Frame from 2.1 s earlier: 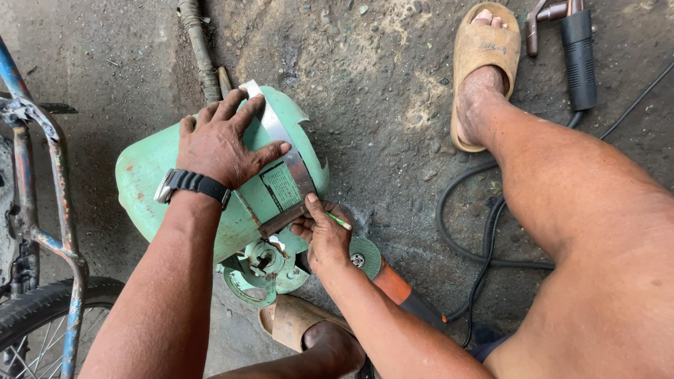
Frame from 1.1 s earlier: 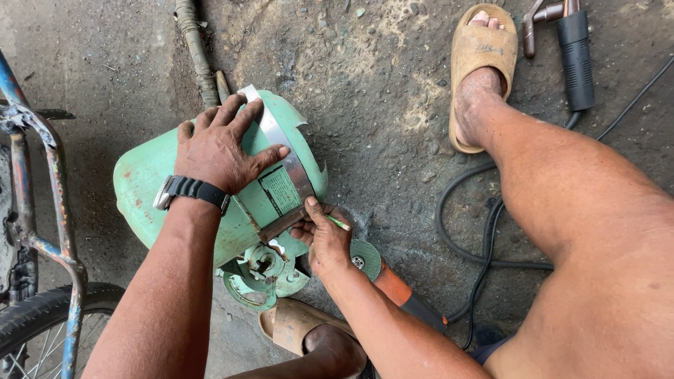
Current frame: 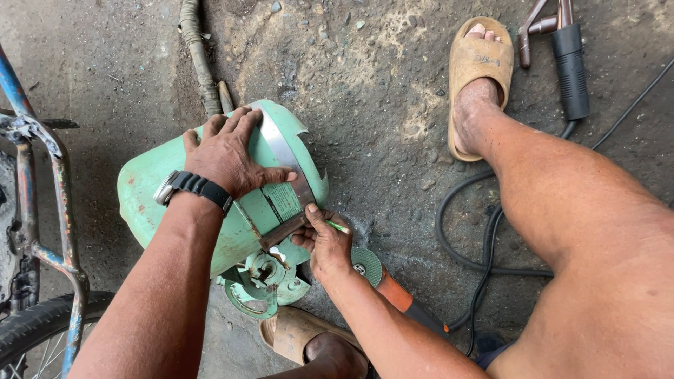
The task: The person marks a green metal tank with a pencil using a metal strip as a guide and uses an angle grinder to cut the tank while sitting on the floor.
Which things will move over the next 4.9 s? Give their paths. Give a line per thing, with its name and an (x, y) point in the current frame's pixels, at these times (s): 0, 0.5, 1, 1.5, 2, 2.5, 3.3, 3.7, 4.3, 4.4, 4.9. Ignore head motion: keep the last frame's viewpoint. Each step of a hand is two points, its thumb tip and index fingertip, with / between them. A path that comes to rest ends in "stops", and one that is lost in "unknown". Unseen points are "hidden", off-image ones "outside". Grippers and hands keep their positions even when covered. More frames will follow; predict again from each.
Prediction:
green pencil: (337, 226) (337, 227) (335, 227) (333, 227) (332, 225) (335, 225) (347, 109) (290, 78) (282, 68) (281, 68) (290, 68)
left hand: (294, 175)/(259, 112) (304, 179)/(261, 112) (300, 181)/(259, 115) (301, 180)/(259, 111) (306, 181)/(257, 106) (306, 182)/(257, 105) (308, 182)/(260, 109) (310, 184)/(263, 111) (311, 191)/(262, 109) stops
right hand: (308, 204)/(311, 216) (309, 205)/(311, 217) (308, 205)/(311, 217) (308, 206)/(310, 218) (307, 204)/(309, 215) (307, 204)/(309, 215) (321, 97)/(314, 107) (266, 96)/(270, 100) (261, 83)/(268, 92) (260, 84)/(269, 95) (266, 83)/(272, 90)

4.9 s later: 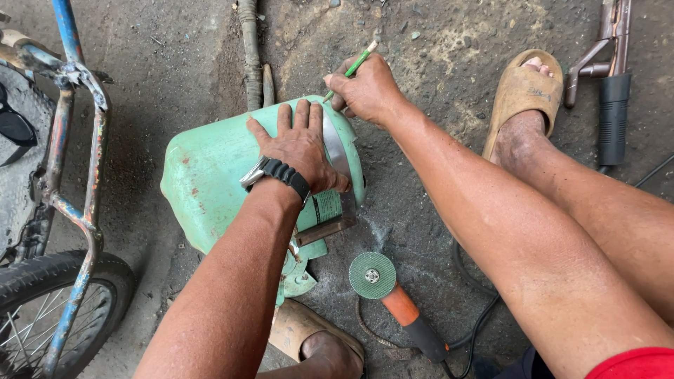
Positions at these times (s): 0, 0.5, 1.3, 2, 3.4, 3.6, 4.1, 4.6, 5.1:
green metal tank: (262, 175) (262, 174) (262, 171) (261, 171) (261, 177) (262, 176) (261, 176) (266, 191) (272, 203)
metal try square with flexible blade: (341, 166) (340, 166) (340, 164) (340, 165) (342, 167) (342, 166) (339, 162) (343, 181) (402, 167)
green pencil: (353, 68) (348, 69) (366, 97) (382, 129) (374, 103) (342, 63) (403, 210) (380, 236) (444, 190)
left hand: (352, 193)/(316, 103) (352, 192)/(317, 104) (351, 190)/(316, 105) (350, 185)/(316, 104) (351, 188)/(317, 108) (353, 192)/(317, 104) (350, 188)/(315, 106) (360, 183)/(322, 111) (294, 188)/(297, 137)
right hand: (326, 78)/(330, 86) (324, 78)/(328, 91) (344, 109)/(343, 120) (350, 129)/(351, 143) (343, 109)/(343, 123) (322, 77)/(323, 85) (384, 204)/(376, 211) (361, 223)/(360, 218) (421, 163)/(406, 173)

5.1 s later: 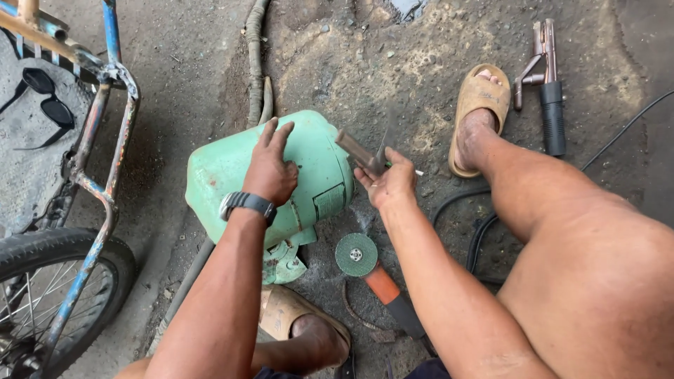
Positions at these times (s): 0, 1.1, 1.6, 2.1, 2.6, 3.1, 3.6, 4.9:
green metal tank: (269, 179) (273, 179) (270, 153) (301, 148) (265, 181) (266, 180) (251, 184) (253, 185)
metal try square with flexible blade: (379, 153) (383, 126) (371, 124) (407, 136) (373, 138) (377, 156) (457, 87) (301, 175)
green pencil: (415, 172) (397, 134) (393, 147) (417, 160) (388, 161) (379, 173) (424, 136) (346, 229)
left hand: (287, 166)/(291, 124) (191, 188)/(207, 190) (182, 165)/(194, 158) (226, 138)/(213, 133) (181, 207)/(175, 200) (186, 186)/(169, 172) (270, 162)/(261, 149) (307, 175)/(281, 139)
right hand: (394, 147)/(384, 160) (370, 117)/(363, 122) (361, 128)/(357, 131) (390, 140)/(384, 140) (357, 145)/(354, 147) (346, 160)/(344, 161) (408, 124)/(404, 128) (335, 217)/(333, 212)

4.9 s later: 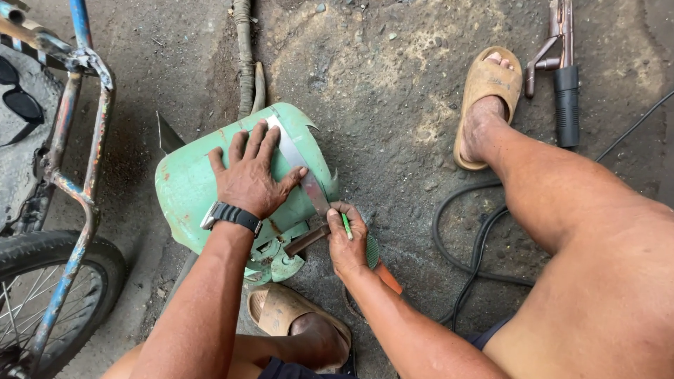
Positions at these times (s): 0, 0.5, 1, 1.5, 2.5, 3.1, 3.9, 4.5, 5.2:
green metal tank: (245, 181) (243, 173) stops
left hand: (304, 169)/(275, 129) (309, 170)/(275, 119) (311, 169)/(277, 117) (309, 168)/(276, 118) (309, 169)/(276, 118) (310, 167)/(276, 117) (312, 172)/(277, 116) (319, 184)/(276, 115) (322, 184)/(276, 113)
right hand: (334, 212)/(332, 207) (327, 208)/(326, 205) (328, 206)/(327, 203) (328, 203)/(330, 201) (326, 201)/(332, 201) stops

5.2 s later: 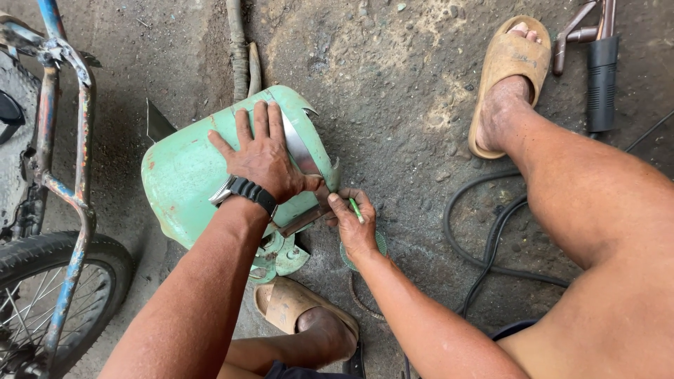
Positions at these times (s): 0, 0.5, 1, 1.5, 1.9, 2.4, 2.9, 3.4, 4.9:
green metal tank: (238, 169) (237, 168) (239, 171) (241, 171) (238, 170) (239, 171) (238, 170) (234, 170) (243, 190)
metal try square with flexible blade: (305, 161) (306, 160) (307, 161) (308, 161) (307, 161) (307, 162) (307, 160) (306, 158) (398, 142)
green pencil: (356, 210) (371, 148) (314, 87) (293, 74) (337, 138) (297, 77) (332, 125) (350, 155) (427, 197)
left hand: (324, 183)/(273, 107) (324, 184)/(273, 104) (324, 184)/(275, 107) (324, 184)/(276, 107) (324, 179)/(274, 107) (324, 184)/(274, 108) (316, 178)/(274, 105) (318, 179)/(274, 104) (203, 199)/(151, 195)
right hand: (330, 195)/(338, 196) (363, 129)/(346, 128) (291, 103)/(289, 99) (278, 93)/(278, 96) (312, 150)/(314, 160) (276, 95)/(284, 104) (305, 134)/(305, 132) (324, 168)/(323, 166) (397, 167)/(391, 175)

